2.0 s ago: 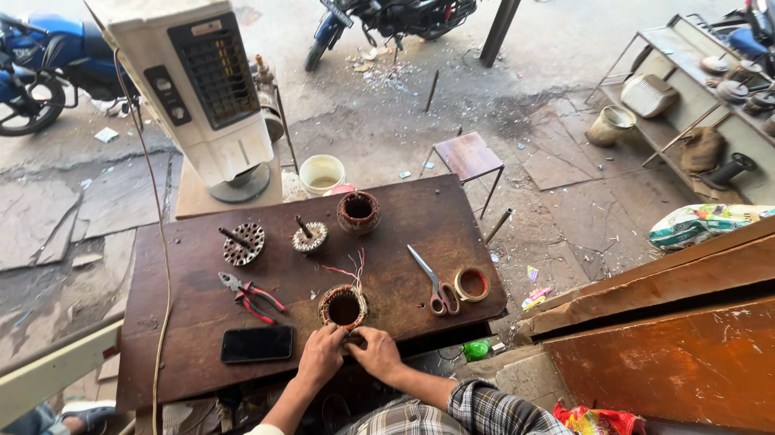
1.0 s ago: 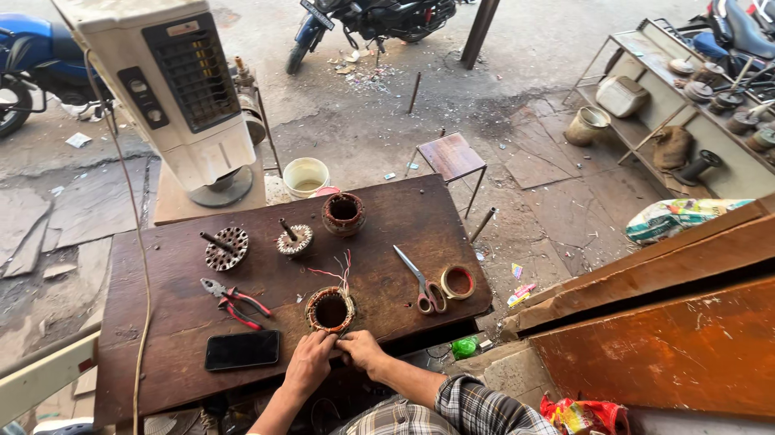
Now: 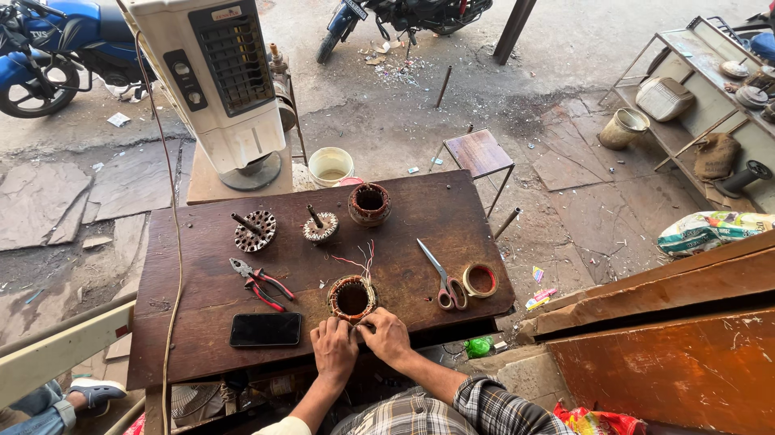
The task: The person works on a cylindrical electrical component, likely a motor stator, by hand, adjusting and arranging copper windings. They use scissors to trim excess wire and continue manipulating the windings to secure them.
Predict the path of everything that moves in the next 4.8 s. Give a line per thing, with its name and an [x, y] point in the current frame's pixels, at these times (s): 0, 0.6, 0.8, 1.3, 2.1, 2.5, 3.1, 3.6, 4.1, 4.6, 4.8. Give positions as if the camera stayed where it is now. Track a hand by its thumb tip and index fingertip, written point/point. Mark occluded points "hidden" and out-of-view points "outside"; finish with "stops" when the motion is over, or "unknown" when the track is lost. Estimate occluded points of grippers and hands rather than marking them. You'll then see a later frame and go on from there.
left hand: [356, 327]/[348, 325] [353, 329]/[348, 332] [350, 330]/[346, 330] [358, 340]/[350, 339] [354, 332]/[351, 337] [360, 337]/[361, 330] [362, 339]/[358, 335] [358, 344]/[352, 334] [352, 347]/[347, 345] [359, 344]/[363, 331] [356, 341]/[355, 336]

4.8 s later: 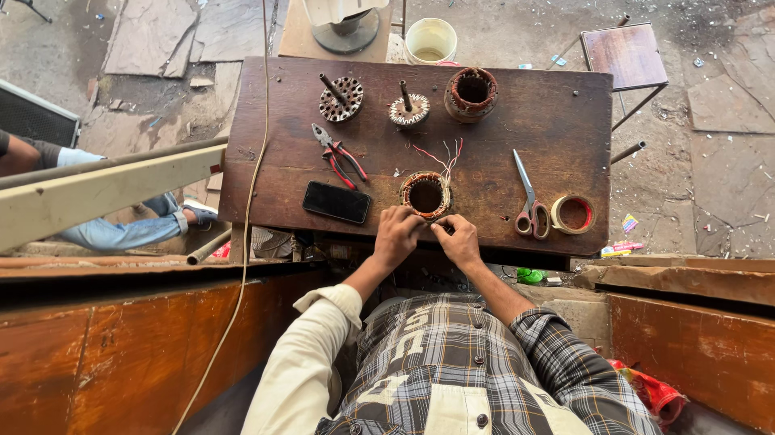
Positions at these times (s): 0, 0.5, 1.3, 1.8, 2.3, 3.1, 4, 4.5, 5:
right hand: [433, 224]/[436, 222] [435, 219]/[441, 221] [423, 235]/[427, 235] [423, 240]/[428, 238] [424, 235]/[430, 236] [425, 233]/[429, 232] [424, 226]/[428, 223] [429, 223]/[435, 221] [435, 221]/[441, 219]

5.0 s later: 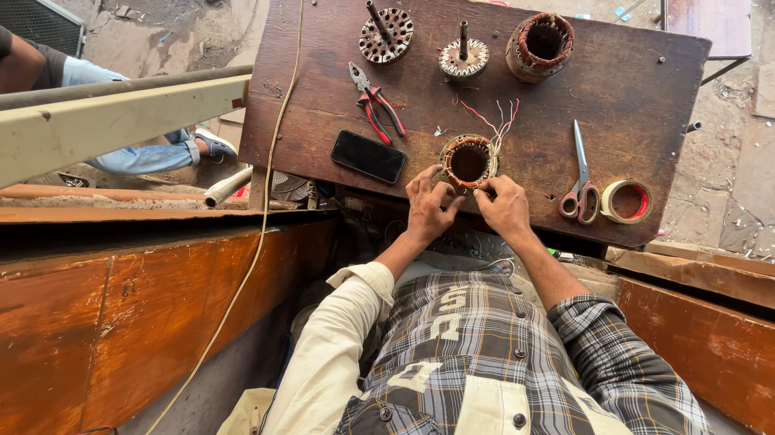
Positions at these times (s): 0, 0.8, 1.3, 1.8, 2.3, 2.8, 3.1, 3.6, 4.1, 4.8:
left hand: [461, 199]/[451, 194] [457, 197]/[453, 193] [453, 187]/[448, 189] [456, 184]/[453, 188] [458, 197]/[459, 188] [453, 188]/[440, 188] [456, 195]/[457, 181] [454, 202]/[460, 199] [460, 194]/[466, 188] [452, 193]/[446, 193]
right hand: [477, 192]/[483, 190] [476, 193]/[482, 194] [476, 194]/[481, 195] [459, 211]/[465, 210] [461, 205]/[466, 204] [464, 208]/[469, 207] [467, 206]/[472, 205] [471, 195]/[476, 195] [472, 189]/[479, 191] [465, 202]/[471, 204]

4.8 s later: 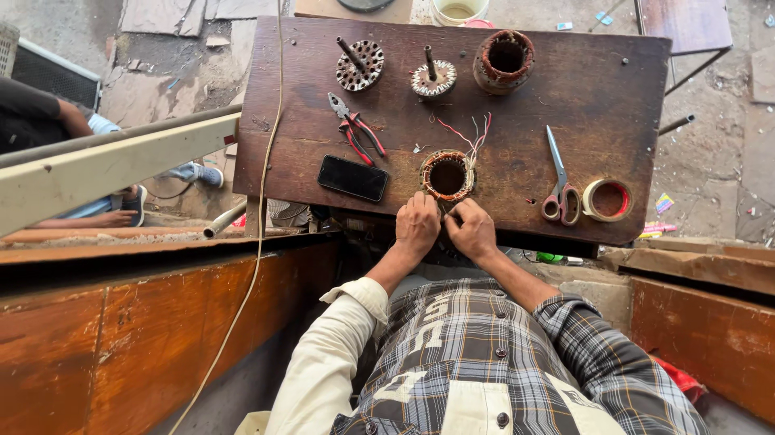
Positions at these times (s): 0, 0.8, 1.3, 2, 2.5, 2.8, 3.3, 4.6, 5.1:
left hand: [436, 207]/[430, 208] [443, 210]/[444, 202] [443, 208]/[444, 201] [445, 209]/[439, 204] [442, 213]/[433, 209] [446, 202]/[437, 206] [435, 207]/[430, 206] [442, 205]/[442, 200] [443, 206]/[444, 200]

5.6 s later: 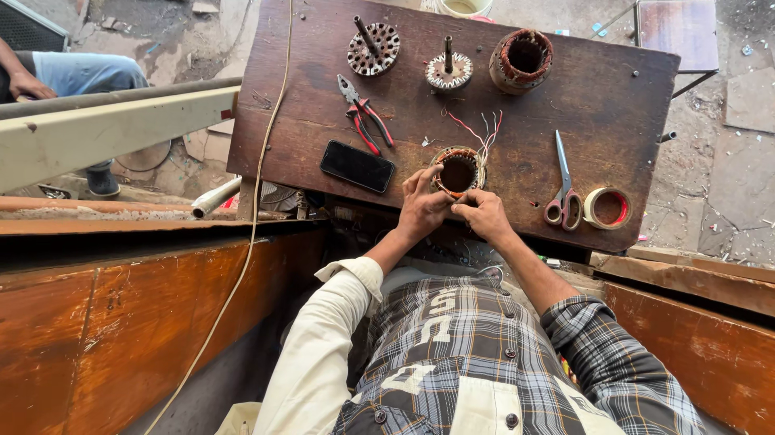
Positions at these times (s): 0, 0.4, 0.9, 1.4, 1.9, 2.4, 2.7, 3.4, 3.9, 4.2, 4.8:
left hand: [451, 207]/[449, 202] [453, 207]/[445, 204] [449, 210]/[436, 198] [446, 201]/[442, 199] [445, 203]/[441, 205] [452, 208]/[448, 205] [445, 202]/[441, 203] [453, 198]/[453, 197] [445, 203]/[444, 196] [450, 202]/[435, 192] [455, 210]/[454, 205]

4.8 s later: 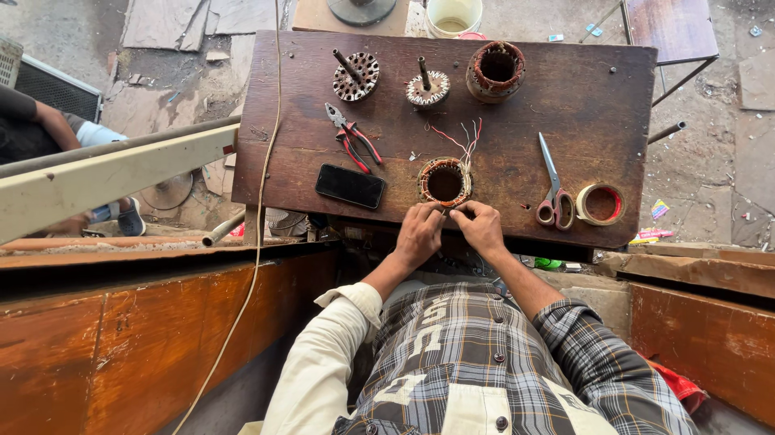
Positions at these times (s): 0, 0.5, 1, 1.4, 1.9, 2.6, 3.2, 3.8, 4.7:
right hand: [454, 212]/[456, 212] [456, 208]/[461, 209] [456, 211]/[462, 211] [448, 221]/[451, 220] [448, 227]/[451, 225] [452, 214]/[454, 211] [457, 213]/[457, 212] stops

